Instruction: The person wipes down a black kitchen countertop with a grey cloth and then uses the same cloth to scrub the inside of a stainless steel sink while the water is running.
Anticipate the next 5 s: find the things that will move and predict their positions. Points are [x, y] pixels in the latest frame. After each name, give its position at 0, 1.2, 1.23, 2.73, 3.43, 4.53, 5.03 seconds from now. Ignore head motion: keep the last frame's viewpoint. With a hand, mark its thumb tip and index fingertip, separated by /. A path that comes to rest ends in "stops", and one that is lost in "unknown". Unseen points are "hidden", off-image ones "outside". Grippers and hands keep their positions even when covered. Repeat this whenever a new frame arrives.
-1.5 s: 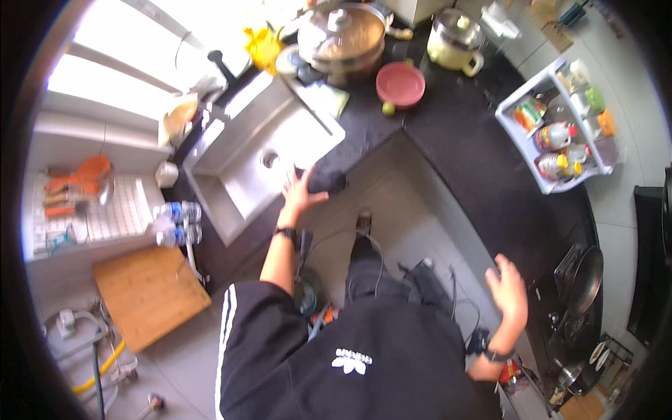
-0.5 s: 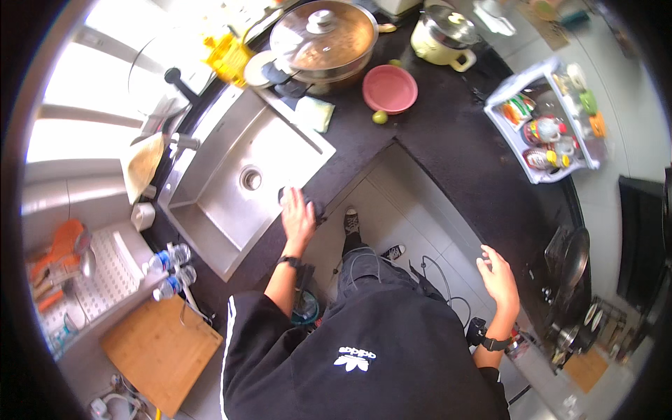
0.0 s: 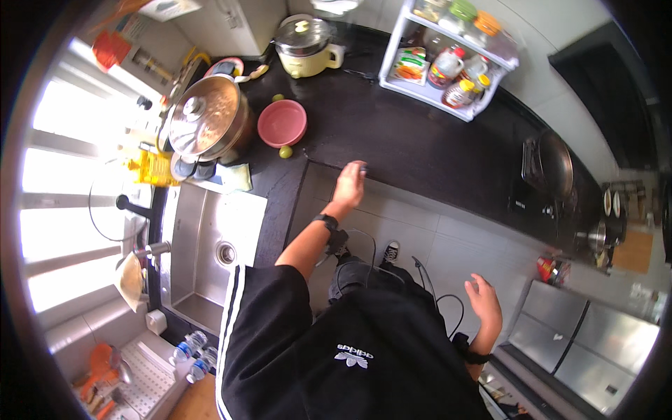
dark grey cloth: [361, 171] [542, 282] [546, 282] [578, 195] [569, 240] [554, 237] [566, 266]
left hand: [362, 171]/[363, 164] [547, 281]/[551, 274] [551, 280]/[555, 273] [578, 198]/[580, 192] [570, 242]/[571, 240] [555, 240]/[556, 235] [565, 266]/[567, 264]
right hand: [467, 283]/[473, 276] [544, 286]/[542, 279] [545, 285]/[544, 281] [535, 337]/[532, 337] [549, 341]/[545, 341] [545, 348]/[545, 346] [537, 352]/[533, 353]

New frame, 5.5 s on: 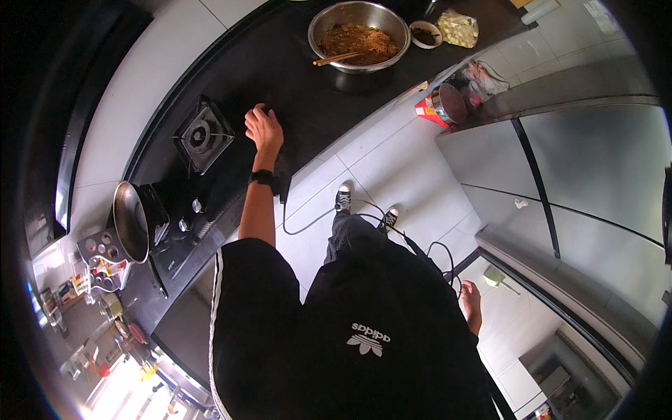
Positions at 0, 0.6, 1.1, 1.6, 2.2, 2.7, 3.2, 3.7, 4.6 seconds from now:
dark grey cloth: [264, 111] [345, 139] [265, 101] [334, 123] [341, 141] [305, 122] [319, 121] [335, 120] [361, 116]
left hand: [274, 113]/[267, 106] [349, 147]/[343, 137] [273, 101]/[264, 95] [343, 124]/[336, 119] [351, 139]/[343, 132] [310, 121]/[301, 116] [310, 101]/[301, 96] [343, 128]/[338, 118] [368, 122]/[366, 112]
right hand: [462, 285]/[461, 281] [447, 305]/[446, 304] [446, 301]/[446, 298] [462, 288]/[461, 288] [464, 185]/[463, 183] [253, 192]/[245, 192] [229, 232]/[209, 223] [373, 175]/[358, 174] [484, 194]/[478, 189]

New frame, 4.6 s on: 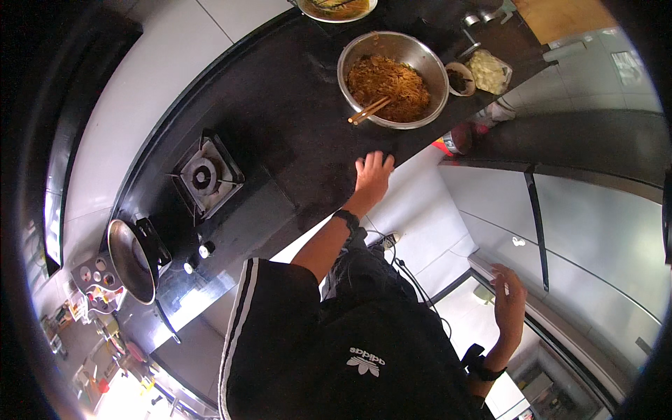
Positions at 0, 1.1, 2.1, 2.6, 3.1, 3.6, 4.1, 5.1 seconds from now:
dark grey cloth: [381, 163] [346, 161] [337, 166] [331, 169] [334, 169] [339, 178] [315, 166] [260, 120]
left hand: [388, 169]/[387, 159] [350, 163]/[345, 153] [346, 172]/[344, 163] [345, 171]/[334, 159] [341, 172]/[340, 162] [351, 181]/[348, 173] [337, 170]/[324, 154] [270, 113]/[251, 104]
right hand: [500, 276]/[495, 268] [500, 294]/[501, 285] [491, 282]/[491, 274] [485, 278]/[484, 270] [487, 280]/[487, 272] [476, 279]/[475, 272] [481, 255]/[479, 247] [465, 275]/[465, 269]

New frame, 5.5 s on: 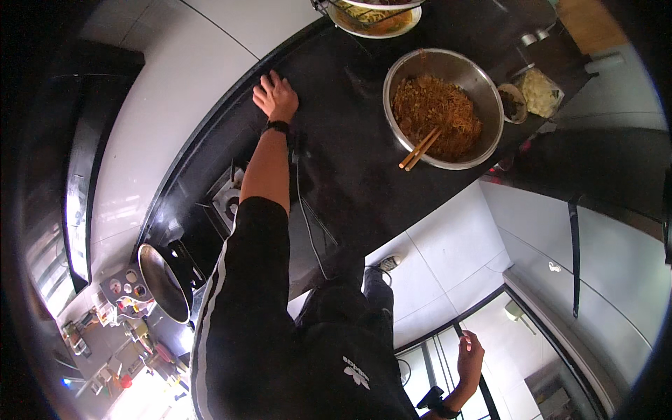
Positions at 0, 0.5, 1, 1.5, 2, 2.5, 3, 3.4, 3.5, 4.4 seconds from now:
dark grey cloth: [277, 88] [378, 136] [297, 113] [341, 115] [439, 185] [370, 161] [396, 224] [328, 170] [348, 168] [424, 199]
left hand: [286, 81]/[272, 72] [391, 145]/[392, 127] [308, 116]/[297, 100] [351, 121]/[347, 100] [439, 196]/[447, 178] [379, 170]/[383, 150] [394, 231]/[405, 216] [344, 171]/[338, 151] [361, 171]/[357, 149] [426, 209]/[438, 194]
right hand: [463, 340]/[464, 333] [465, 341]/[466, 335] [474, 337]/[475, 329] [465, 340]/[466, 333] [468, 354]/[472, 347] [462, 345]/[465, 337] [480, 333]/[483, 324] [474, 339]/[478, 330] [471, 343]/[474, 334] [467, 338]/[470, 330]

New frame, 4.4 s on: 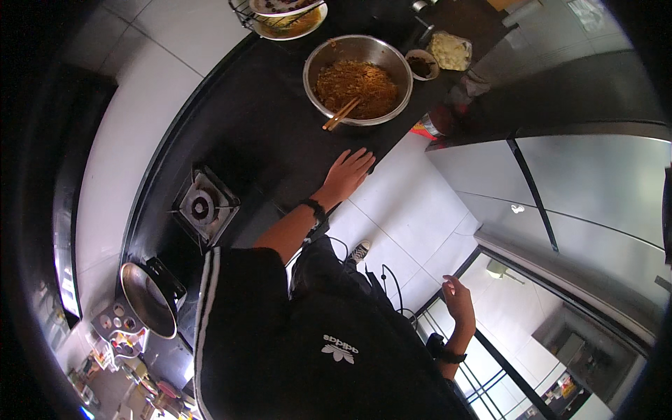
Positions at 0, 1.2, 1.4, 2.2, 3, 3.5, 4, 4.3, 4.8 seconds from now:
dark grey cloth: [363, 165] [391, 132] [381, 142] [395, 126] [377, 153] [413, 100] [400, 135] [349, 177] [307, 283]
left hand: [367, 173]/[374, 158] [397, 135]/[402, 122] [383, 152]/[388, 137] [398, 133]/[402, 117] [383, 158]/[383, 137] [423, 106]/[421, 88] [403, 141]/[409, 128] [354, 184]/[357, 166] [313, 283]/[311, 282]
right hand: [444, 286]/[445, 278] [436, 330]/[436, 325] [432, 325]/[433, 319] [447, 331]/[448, 327] [455, 307]/[455, 301] [434, 334]/[434, 329] [445, 319]/[445, 315] [455, 291]/[454, 286] [476, 238]/[476, 234]

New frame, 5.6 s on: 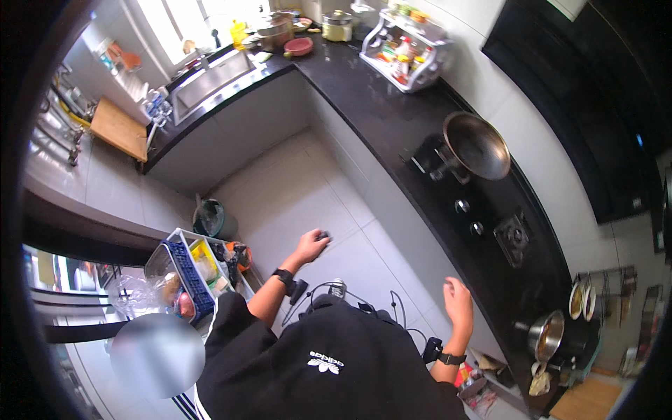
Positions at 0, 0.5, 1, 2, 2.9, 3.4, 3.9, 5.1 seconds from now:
dark grey cloth: [322, 236] [346, 178] [356, 115] [379, 105] [407, 138] [429, 115] [423, 120] [324, 66]
left hand: [327, 241]/[322, 239] [349, 177]/[346, 166] [345, 109]/[344, 109] [363, 98]/[365, 96] [279, 76]/[280, 78] [246, 97]/[246, 99] [268, 87]/[269, 90] [220, 89]/[223, 91]
right hand: [445, 287]/[447, 280] [351, 179]/[351, 172] [372, 126]/[374, 118] [392, 112]/[402, 112] [396, 133]/[410, 126] [416, 107]/[428, 104] [411, 119]/[419, 110] [314, 69]/[318, 60]

